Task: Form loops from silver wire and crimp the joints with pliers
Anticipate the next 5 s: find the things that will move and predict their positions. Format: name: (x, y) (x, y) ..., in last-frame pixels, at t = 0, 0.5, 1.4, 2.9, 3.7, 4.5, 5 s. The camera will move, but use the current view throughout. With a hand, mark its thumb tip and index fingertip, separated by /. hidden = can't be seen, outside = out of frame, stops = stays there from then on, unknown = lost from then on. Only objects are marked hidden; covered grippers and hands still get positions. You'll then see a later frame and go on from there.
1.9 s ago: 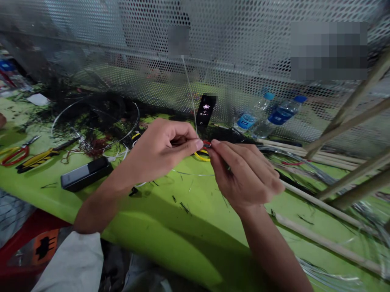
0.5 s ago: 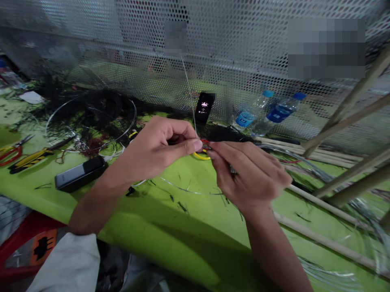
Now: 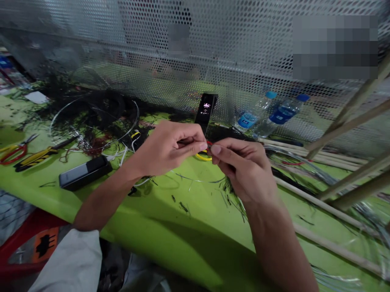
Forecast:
small silver wire loop: (202, 165) (204, 161) (206, 167) (206, 159) (206, 154) (204, 170) (209, 159)
left hand: (207, 146)/(200, 153) (203, 140)/(204, 146) (212, 142)/(213, 148) (217, 163)/(202, 166) (209, 151)/(208, 148) (208, 176)/(195, 168) unknown
right hand: (210, 146)/(211, 155) (212, 144)/(211, 152) (211, 148)/(209, 155) (218, 154)/(215, 160) (215, 151)/(210, 155) (215, 169)/(208, 176) (217, 158)/(214, 166)

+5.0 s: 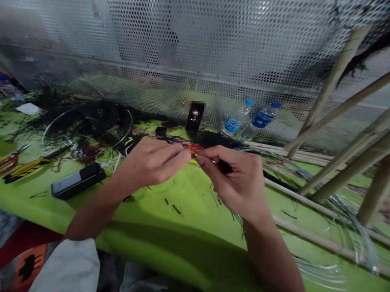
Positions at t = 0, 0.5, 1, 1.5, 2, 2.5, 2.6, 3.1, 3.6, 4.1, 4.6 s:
small silver wire loop: (191, 159) (194, 157) (197, 156) (192, 161) (190, 158) (194, 163) (196, 164) (189, 163) (188, 172) (186, 178) (189, 168)
right hand: (198, 158)/(196, 165) (200, 155)/(196, 160) (202, 152)/(199, 157) (198, 160)/(197, 167) (197, 156)/(194, 163) (202, 153)/(199, 158) (203, 153)/(201, 156) (197, 162)/(194, 167) (196, 170)/(193, 176) (190, 177)/(190, 187) (195, 168)/(194, 177)

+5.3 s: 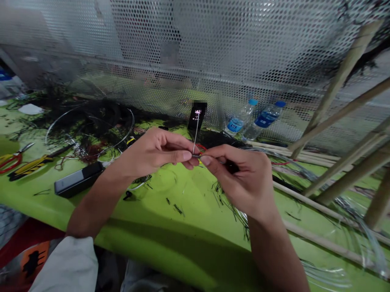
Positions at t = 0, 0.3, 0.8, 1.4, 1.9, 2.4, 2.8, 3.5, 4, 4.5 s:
small silver wire loop: (195, 157) (199, 158) (193, 165) (197, 163) (198, 163) (200, 166) (198, 167) (198, 168) (197, 167) (203, 166)
left hand: (192, 157)/(202, 154) (193, 153)/(205, 151) (197, 168)/(184, 171) (191, 161)/(187, 163) (196, 154)/(200, 153) (191, 157)/(201, 156) (207, 167)/(190, 175) (193, 158)/(188, 162) (198, 146)/(198, 152) (199, 147)/(204, 146)
right hand: (201, 158)/(197, 164) (205, 154)/(203, 159) (198, 165)/(198, 172) (201, 160)/(200, 169) (204, 156)/(199, 161) (206, 154)/(205, 161) (204, 164)/(204, 172) (204, 159)/(208, 170) (204, 148)/(204, 157) (211, 148)/(211, 160)

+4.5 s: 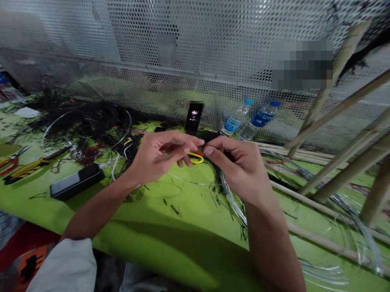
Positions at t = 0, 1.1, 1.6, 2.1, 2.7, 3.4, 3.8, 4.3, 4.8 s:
left hand: (192, 147)/(197, 146) (190, 164)/(184, 168) (194, 155)/(200, 154) (193, 152)/(189, 167) (186, 160)/(182, 165) (192, 148)/(194, 152) (186, 155)/(195, 153) (197, 160)/(188, 178) (185, 164)/(183, 166)
right hand: (204, 148)/(204, 160) (195, 155)/(197, 165) (200, 154)/(199, 162) (196, 158)/(196, 168) (195, 158)/(199, 170) (197, 154)/(198, 161) (200, 154)/(202, 162) (199, 163)/(199, 171) (195, 162)/(197, 174)

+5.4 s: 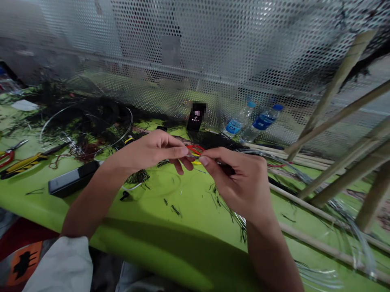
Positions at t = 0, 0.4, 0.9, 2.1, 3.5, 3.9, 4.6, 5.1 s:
small silver wire loop: (194, 161) (199, 162) (197, 172) (199, 170) (201, 173) (201, 170) (205, 173) (202, 178)
left hand: (193, 154)/(195, 163) (197, 148)/(197, 151) (202, 151)/(194, 168) (201, 152)/(205, 154) (196, 166)/(190, 169) (204, 159)/(195, 174) (193, 159)/(208, 160) (208, 167)/(193, 180)
right hand: (203, 158)/(198, 166) (206, 154)/(204, 164) (207, 162)/(205, 171) (207, 155)/(205, 163) (206, 165)/(207, 176) (209, 157)/(206, 166) (215, 154)/(214, 167) (207, 166)/(208, 176)

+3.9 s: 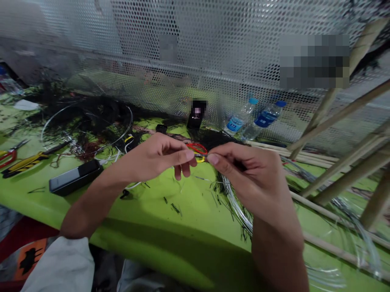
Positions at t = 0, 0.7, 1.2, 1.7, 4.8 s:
small silver wire loop: (200, 168) (203, 171) (200, 176) (199, 178) (181, 208)
left hand: (202, 157)/(194, 172) (191, 157)/(206, 158) (206, 165)/(191, 178) (197, 166)/(192, 172) (138, 197)/(155, 195)
right hand: (207, 155)/(204, 164) (213, 152)/(212, 164) (205, 164)/(206, 174) (203, 161)/(207, 175) unknown

